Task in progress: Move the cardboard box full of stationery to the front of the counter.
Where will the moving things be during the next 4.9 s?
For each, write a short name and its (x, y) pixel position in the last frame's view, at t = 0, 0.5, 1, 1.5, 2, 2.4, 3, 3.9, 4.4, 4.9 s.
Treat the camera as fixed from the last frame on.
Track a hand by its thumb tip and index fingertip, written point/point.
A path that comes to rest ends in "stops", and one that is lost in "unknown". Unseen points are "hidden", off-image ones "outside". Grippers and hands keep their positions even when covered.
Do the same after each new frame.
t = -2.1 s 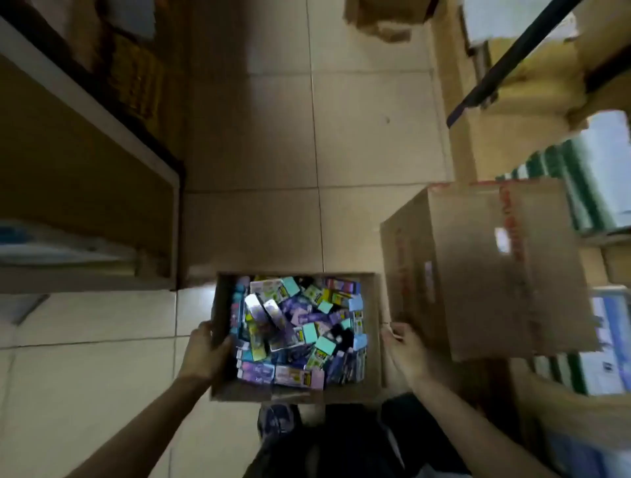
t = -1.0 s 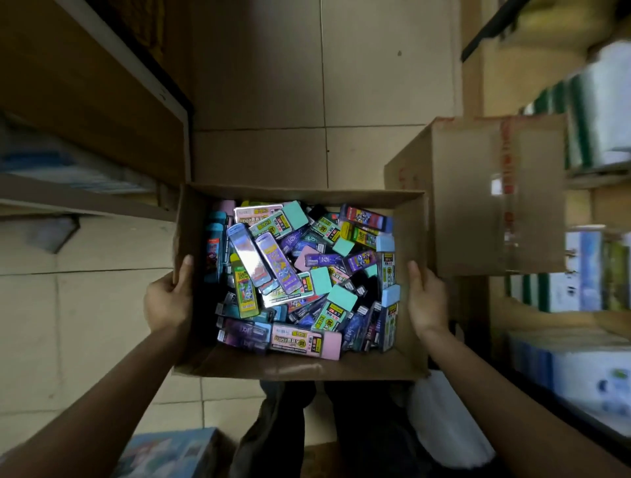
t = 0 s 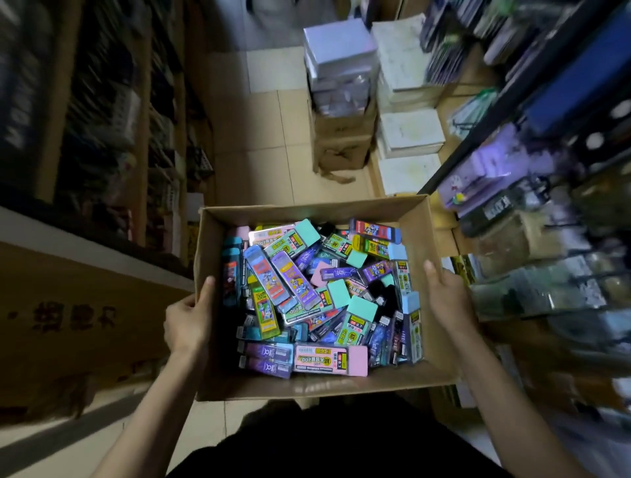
open cardboard box of stationery: (320, 298) (296, 114) outside outside outside outside outside outside outside outside
left hand: (209, 274)/(216, 296) (201, 97)/(207, 128) outside outside outside outside outside outside outside outside
right hand: (426, 260)/(420, 283) (382, 93)/(376, 110) outside outside outside outside outside outside outside outside

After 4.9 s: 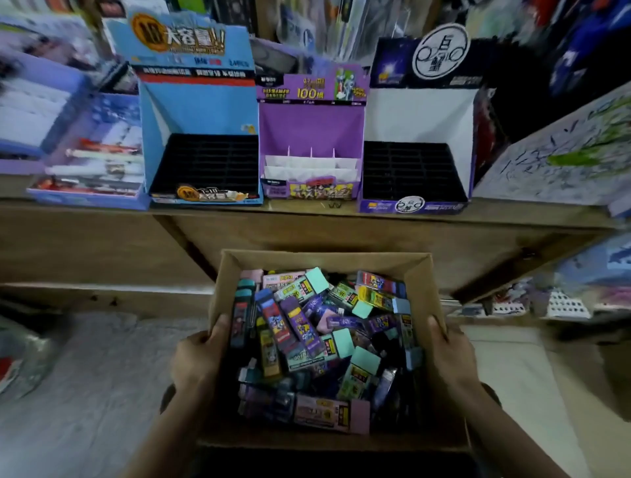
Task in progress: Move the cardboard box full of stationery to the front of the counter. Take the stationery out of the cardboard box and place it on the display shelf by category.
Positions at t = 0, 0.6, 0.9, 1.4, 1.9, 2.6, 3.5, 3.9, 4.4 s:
wide mint-green lead case: (359, 375) (359, 375) (359, 375) (359, 375) (349, 361) (355, 332) (336, 295) (342, 273) (357, 259)
dark blue lead tube with black cap: hidden hidden hidden hidden hidden hidden (354, 287) (347, 274) (335, 252)
blue and red cartoon lead case: (276, 320) (276, 320) (276, 320) (276, 320) (292, 312) (319, 309) (319, 294) (319, 273) (306, 261)
blue and red cartoon lead case: hidden hidden hidden hidden hidden (315, 354) (322, 347) (322, 338) (320, 324)
left hand: (226, 317)/(228, 342) (237, 327)/(235, 351) (240, 317)/(236, 343) (295, 324)/(276, 317) (306, 318)/(288, 307) (328, 319)/(330, 312) (346, 315)/(337, 294) (353, 297)/(342, 279) (338, 273)/(333, 262)
right hand: (430, 320)/(425, 343) (415, 319)/(417, 347) (415, 317)/(417, 341) (363, 346)/(369, 339) (348, 358)/(350, 343) (363, 325)/(361, 306) (346, 299)/(346, 292) (344, 279)/(341, 269) (358, 267)/(355, 264)

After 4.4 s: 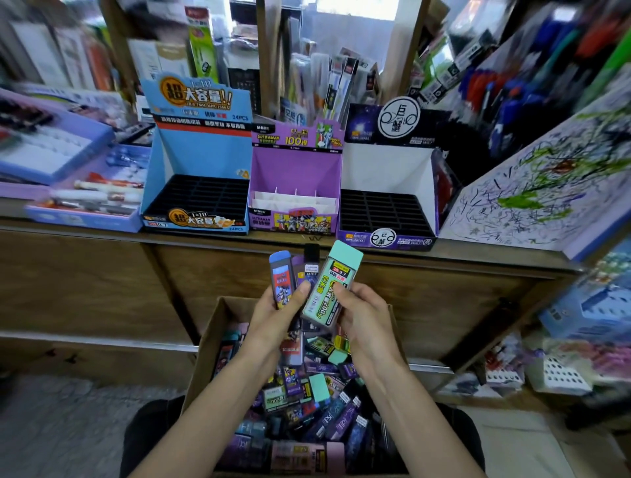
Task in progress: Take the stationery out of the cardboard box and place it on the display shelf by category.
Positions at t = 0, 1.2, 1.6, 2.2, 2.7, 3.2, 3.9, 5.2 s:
wide mint-green lead case: (332, 283) (357, 171) (355, 174) (355, 164) stops
dark blue lead tube with black cap: (311, 271) (298, 216) (300, 218) (298, 231) (245, 173) (168, 146) (165, 150) (178, 149)
purple cartoon lead case: (299, 271) hidden hidden hidden (206, 227) (134, 232) (152, 233) (267, 163)
blue and red cartoon lead case: (282, 281) (273, 214) (276, 215) (273, 226) (179, 213) (106, 221) (124, 221) (221, 202)
blue and red cartoon lead case: (292, 345) (279, 262) (281, 264) (273, 283) (184, 268) (108, 276) (124, 273) (219, 250)
left hand: (312, 288)/(309, 284) (294, 219)/(291, 212) (297, 221)/(294, 213) (295, 230)/(292, 223) (201, 217)/(198, 212) (127, 225)/(124, 218) (144, 224)/(142, 217) (240, 204)/(241, 205)
right hand: (333, 288)/(330, 285) (357, 181)/(357, 173) (358, 177)/(366, 186) (304, 228)/(294, 227) (254, 176)/(254, 177) (177, 149)/(178, 148) (177, 157)/(188, 173) (276, 155)/(276, 152)

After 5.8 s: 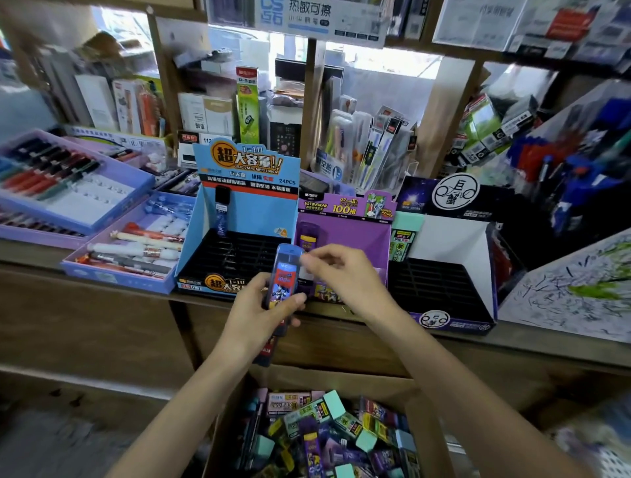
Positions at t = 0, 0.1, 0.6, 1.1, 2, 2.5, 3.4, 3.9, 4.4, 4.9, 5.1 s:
blue and red cartoon lead case: (285, 278) (295, 279) (338, 230) (329, 247) stops
blue and red cartoon lead case: (268, 345) (273, 347) (277, 323) (286, 307) (332, 239) stops
purple cartoon lead case: hidden hidden hidden hidden hidden hidden outside outside outside (371, 470) (376, 466)
purple cartoon lead case: (312, 449) (312, 449) (312, 449) (312, 449) (312, 449) (312, 449) (312, 449) (312, 449) (305, 477) (298, 461) (293, 443)
yellow cartoon lead case: hidden hidden hidden hidden hidden hidden hidden (278, 463) (281, 477) outside (268, 471)
wide mint-green lead case: hidden hidden hidden hidden hidden outside outside outside outside outside (315, 476)
left hand: (302, 296)/(293, 284) (311, 300)/(301, 290) (283, 280)/(295, 288) (287, 263)/(304, 268) (298, 278)/(285, 251) (300, 329)/(298, 298) (329, 471)/(301, 441) outside/(272, 442) outside outside/(293, 474) (294, 471)/(288, 456)
right hand: (302, 255)/(301, 257) (293, 270)/(293, 264) (343, 219)/(344, 210) (340, 235)/(341, 228) (337, 234)/(337, 229) (349, 284)/(348, 276) outside/(365, 450) outside/(391, 450) outside/(382, 442) outside/(372, 437) outside/(363, 455)

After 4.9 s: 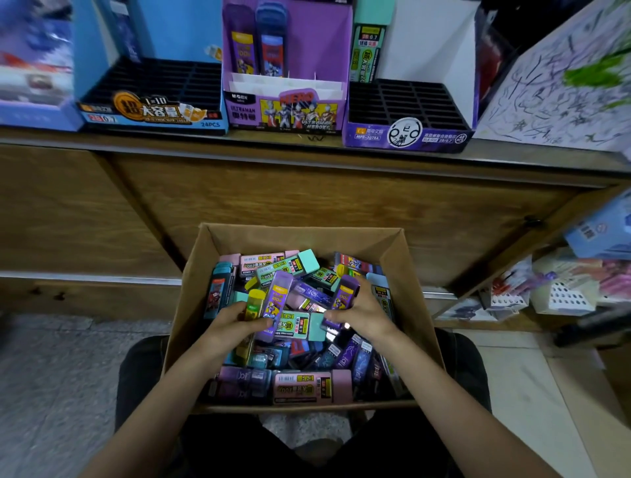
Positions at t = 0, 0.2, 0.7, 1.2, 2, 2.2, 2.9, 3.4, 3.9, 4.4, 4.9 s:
purple cartoon lead case: (341, 301) (346, 295) (339, 298) (340, 278) (335, 276) (326, 277) (341, 206) outside outside (242, 3) (244, 41)
purple lead tube with black cap: (314, 295) (314, 295) (312, 307) (301, 274) (293, 260) (284, 260) (257, 197) (192, 102) (170, 85) (173, 84) (171, 78)
wide pink lead case: hidden hidden (310, 299) (308, 292) (302, 279) (295, 276) (249, 213) (182, 117) (164, 102) (165, 101) (164, 95)
purple cartoon lead case: (274, 306) (267, 292) (268, 278) (284, 294) (288, 304) (287, 307) (251, 246) (193, 175) (178, 162) (178, 161) (176, 156)
yellow cartoon lead case: (249, 320) (243, 311) (242, 307) (262, 304) (277, 299) (269, 288) (220, 206) (143, 111) (125, 95) (126, 95) (123, 89)
wide mint-green lead case: (297, 325) (292, 316) (285, 317) (298, 322) (307, 332) (305, 333) (273, 276) (229, 201) (216, 192) (214, 191) (212, 187)
left hand: (273, 320)/(268, 312) (267, 308)/(262, 299) (265, 284)/(264, 288) (289, 283)/(292, 282) (302, 272)/(309, 276) (308, 270)/(310, 276) (271, 203)/(270, 204) (207, 106)/(207, 106) (186, 89)/(193, 87) (184, 83)/(191, 87) (182, 77)/(191, 82)
right hand: (324, 316)/(344, 280) (329, 315)/(335, 293) (326, 316)/(330, 314) (314, 293)/(317, 288) (306, 282)/(305, 275) (299, 291)/(299, 274) (333, 206)/(323, 198) outside outside outside (249, 20)/(253, 10)

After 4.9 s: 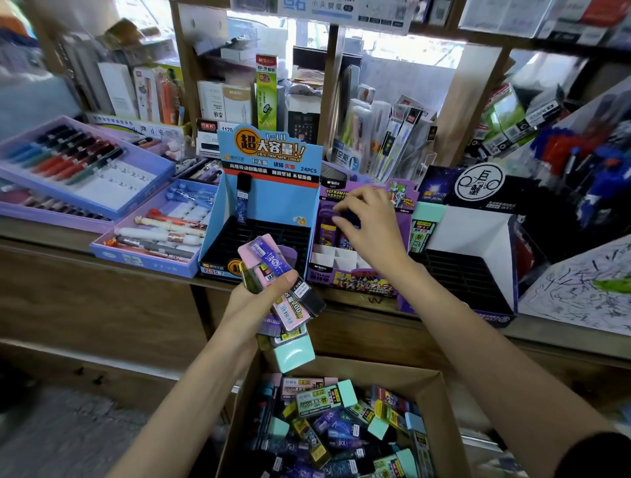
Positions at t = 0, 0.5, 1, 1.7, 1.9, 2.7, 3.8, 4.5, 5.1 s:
purple lead tube with black cap: (286, 276) (270, 267) (274, 194) (255, 195) (252, 196) stops
wide pink lead case: (277, 284) (265, 279) (214, 258) (176, 263) (178, 263) (241, 265) (475, 227) (455, 231) (474, 232)
purple cartoon lead case: (271, 321) (264, 313) (218, 300) (185, 303) (186, 303) (235, 306) (372, 275) (376, 276) (357, 275)
yellow cartoon lead case: (250, 279) (238, 277) (189, 267) (158, 273) (160, 272) (213, 267) (348, 261) (350, 263) (331, 262)
wide mint-green lead case: (291, 343) (287, 334) (240, 314) (205, 316) (206, 315) (241, 330) (366, 321) (368, 323) (350, 327)
left hand: (294, 277)/(295, 271) (282, 271)/(284, 268) (236, 264)/(236, 255) (203, 271)/(204, 263) (205, 271)/(206, 264) (259, 271)/(255, 265) (385, 266)/(381, 265) (389, 266)/(385, 264) (372, 264)/(369, 266)
right hand: (335, 217)/(339, 208) (285, 290)/(289, 280) (295, 208)/(293, 192) (260, 188)/(261, 178) (255, 193)/(260, 186) (233, 232)/(245, 237) (475, 221)/(480, 212) (461, 225)/(461, 225) (368, 252)/(367, 246)

